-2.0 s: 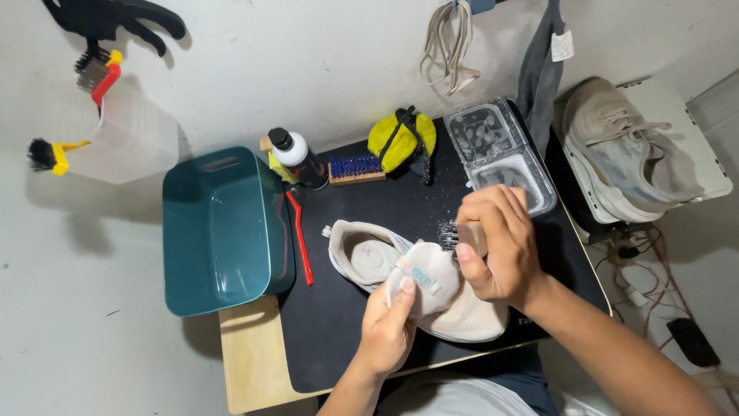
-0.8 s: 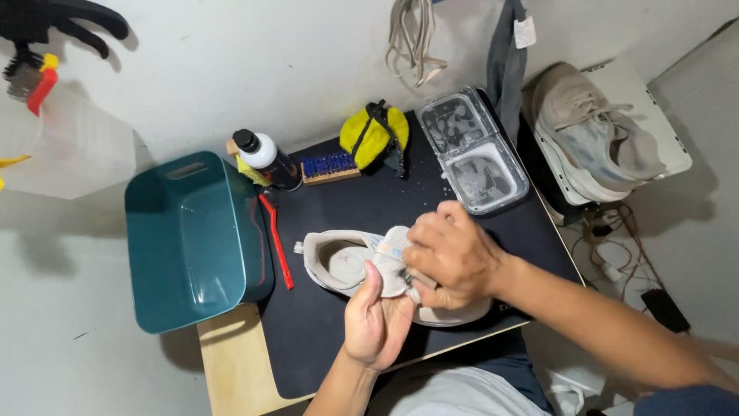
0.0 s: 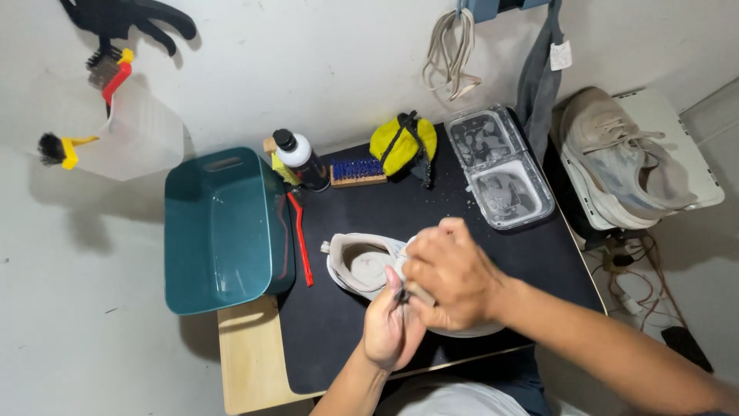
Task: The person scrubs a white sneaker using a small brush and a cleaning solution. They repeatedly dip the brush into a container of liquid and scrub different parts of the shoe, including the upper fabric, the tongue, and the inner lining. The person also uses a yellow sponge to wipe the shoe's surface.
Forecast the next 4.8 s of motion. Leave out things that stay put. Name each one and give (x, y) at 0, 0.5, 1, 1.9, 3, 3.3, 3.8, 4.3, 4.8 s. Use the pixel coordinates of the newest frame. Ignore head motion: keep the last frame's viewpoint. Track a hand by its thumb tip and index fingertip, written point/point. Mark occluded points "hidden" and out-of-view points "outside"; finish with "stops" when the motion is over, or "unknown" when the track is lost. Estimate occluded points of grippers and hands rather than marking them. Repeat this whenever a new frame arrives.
white unlaced sneaker: (395, 275) (405, 281) (404, 281) (417, 276) (420, 281) stops
wooden brush with black bristles: (416, 291) (427, 254) (432, 280) (449, 315) (458, 336) (443, 339) (447, 260) (484, 249) (459, 228)
left hand: (391, 266)/(440, 256) (402, 266)/(425, 286) (430, 293)/(428, 308) (403, 265)/(439, 245) (413, 270)/(447, 263) (397, 267)/(435, 254) (398, 270)/(431, 245) (430, 273)/(437, 251) (430, 275)/(433, 241)
right hand: (411, 297)/(411, 272) (424, 259)/(425, 243) (425, 287)/(426, 261) (444, 322)/(441, 295) (448, 340)/(444, 313) (436, 346)/(430, 319) (437, 262)/(437, 240) (483, 214)/(467, 212) (456, 222)/(455, 186)

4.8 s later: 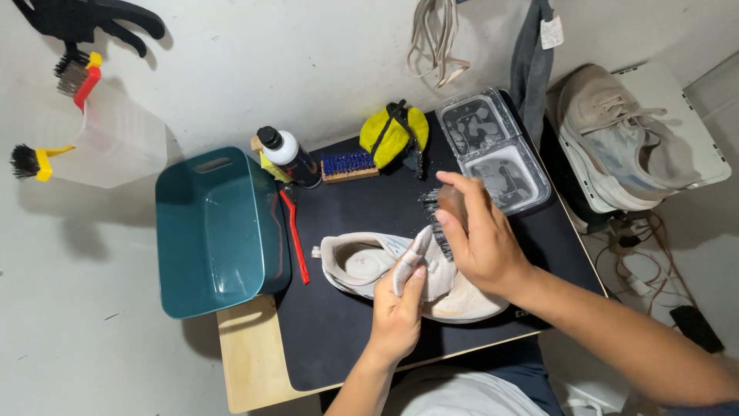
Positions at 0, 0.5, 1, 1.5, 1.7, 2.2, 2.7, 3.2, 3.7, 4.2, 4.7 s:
wooden brush with black bristles: (448, 220) (499, 245) (491, 266) (456, 242) (451, 270) (455, 276) (454, 282) (398, 271) (403, 266) (425, 292) (445, 292)
left hand: (422, 268)/(424, 233) (414, 268)/(426, 247) (387, 261)/(417, 228) (388, 262)/(431, 241) (395, 265)/(440, 243) (393, 251)/(438, 232) (384, 257)/(431, 233) (396, 263)/(425, 281) (392, 264)/(409, 303) (382, 261)/(418, 230) (382, 261)/(412, 229)
right hand: (444, 214)/(443, 176) (503, 225)/(464, 200) (498, 248)/(483, 211) (456, 241)/(463, 200) (444, 274)/(447, 239) (451, 281)/(450, 244) (439, 296)/(433, 261) (388, 280)/(395, 246) (397, 271)/(407, 235) (415, 304)/(411, 272) (438, 308)/(427, 279)

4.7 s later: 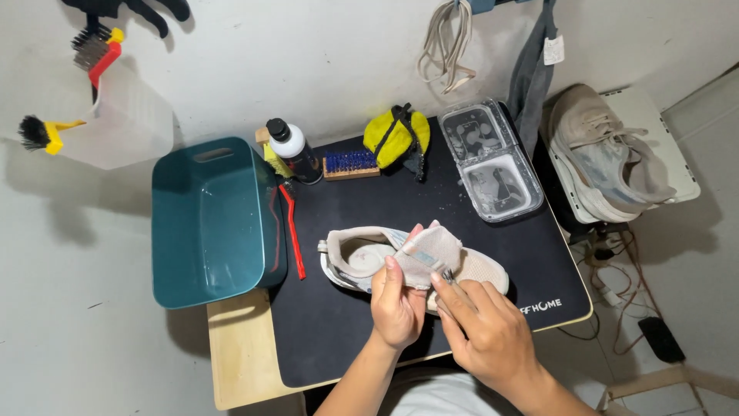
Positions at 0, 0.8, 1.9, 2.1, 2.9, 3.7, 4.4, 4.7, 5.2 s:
white unlaced sneaker: (416, 266) (423, 269) (415, 268) (418, 266) (422, 272) (420, 276) (423, 277) (431, 274) (396, 279)
wooden brush with black bristles: (450, 289) (552, 301) (440, 258) (440, 255) (459, 278) (523, 276) (574, 305) (598, 244) (454, 188)
left hand: (390, 257)/(419, 228) (508, 349)/(521, 335) (410, 257)/(429, 233) (417, 253)/(441, 229) (437, 285)/(437, 242) (438, 287)/(436, 259) (397, 257)/(406, 257) (402, 254)/(402, 260) (368, 285)/(364, 272)
right hand: (442, 305)/(434, 276) (561, 301)/(581, 265) (439, 273)/(444, 238) (431, 269)/(440, 229) (454, 291)/(472, 242) (523, 275)/(532, 239) (531, 301)/(588, 273) (542, 245)/(618, 207) (435, 190)/(454, 153)

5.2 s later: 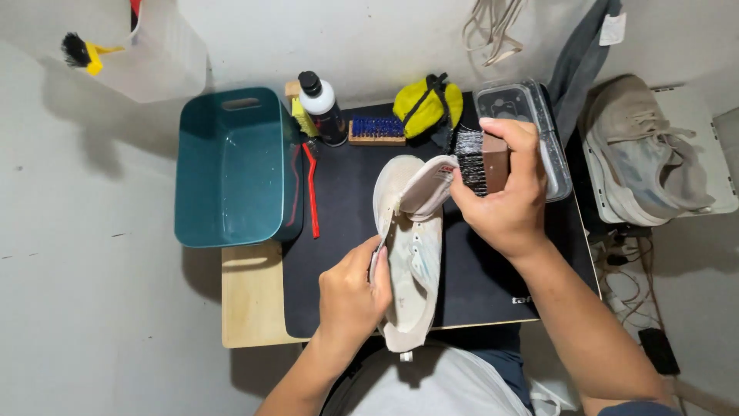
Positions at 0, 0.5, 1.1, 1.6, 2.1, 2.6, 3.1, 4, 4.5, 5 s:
white unlaced sneaker: (409, 248) (399, 245) (407, 244) (410, 246) (398, 244) (389, 249) (400, 253) (406, 252) (408, 253) (410, 243)
wooden brush with black bristles: (482, 162) (449, 270) (473, 266) (464, 266) (460, 263) (421, 189) (398, 168) (436, 164) (438, 160) (474, 208)
left hand: (379, 252)/(377, 239) (404, 221)/(398, 197) (386, 167)/(397, 159) (418, 201)/(415, 178) (385, 165)/(402, 153) (386, 170)/(398, 142) (396, 186)/(411, 187) (404, 171)/(412, 195) (409, 170)/(424, 185) (396, 162)/(410, 148)
right hand: (461, 163)/(488, 124) (406, 290)/(454, 239) (447, 269)/(475, 240) (440, 273)/(465, 236) (448, 257)/(456, 223) (414, 190)/(432, 145) (383, 185)/(370, 157) (421, 177)/(412, 147) (423, 176)/(414, 148) (462, 214)/(473, 175)

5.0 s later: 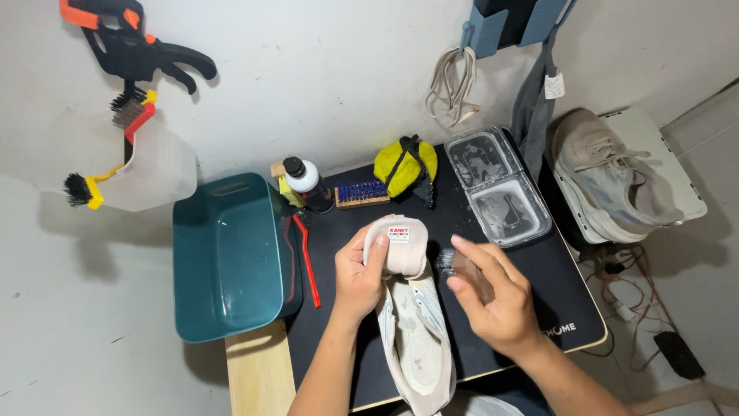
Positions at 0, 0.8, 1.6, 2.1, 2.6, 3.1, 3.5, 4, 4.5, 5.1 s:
wooden brush with black bristles: (464, 272) (464, 308) (464, 312) (460, 314) (464, 313) (464, 317) (464, 319) (463, 318) (463, 318) (470, 276)
left hand: (385, 237)/(395, 219) (376, 316)/(355, 252) (392, 345)/(408, 332) (389, 341)/(416, 302) (407, 332)/(416, 317) (379, 347)/(391, 336) (388, 330)/(388, 330) (383, 303)/(387, 301) (388, 329)/(391, 334) (404, 330)/(402, 317)
right hand: (454, 279)/(457, 241) (449, 319)/(456, 282) (450, 319)/(457, 284) (445, 319)/(457, 286) (449, 318)/(461, 285) (446, 323)/(460, 288) (445, 323)/(460, 288) (445, 324)/(459, 289) (444, 324)/(458, 289) (465, 281)/(480, 255)

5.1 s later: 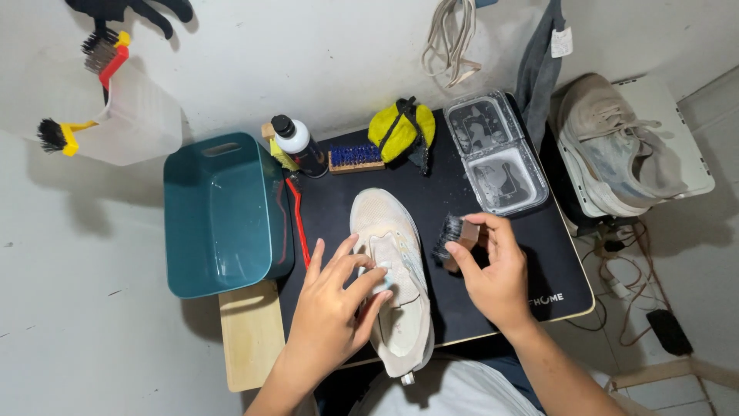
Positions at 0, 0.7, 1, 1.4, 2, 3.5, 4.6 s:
white unlaced sneaker: (394, 281) (384, 285) stops
wooden brush with black bristles: (456, 242) (429, 220) (422, 220) stops
left hand: (384, 291)/(383, 278) (379, 296)/(375, 282) (399, 291)/(393, 273) (397, 308)/(397, 301) (389, 307)/(371, 312) (352, 287)/(360, 268) (354, 288)/(359, 279)
right hand: (451, 246)/(469, 221) (428, 237)/(439, 196) (416, 308)/(395, 283) (416, 336)/(389, 315) (401, 363)/(377, 295) (394, 313)/(396, 293) (408, 281)/(393, 278)

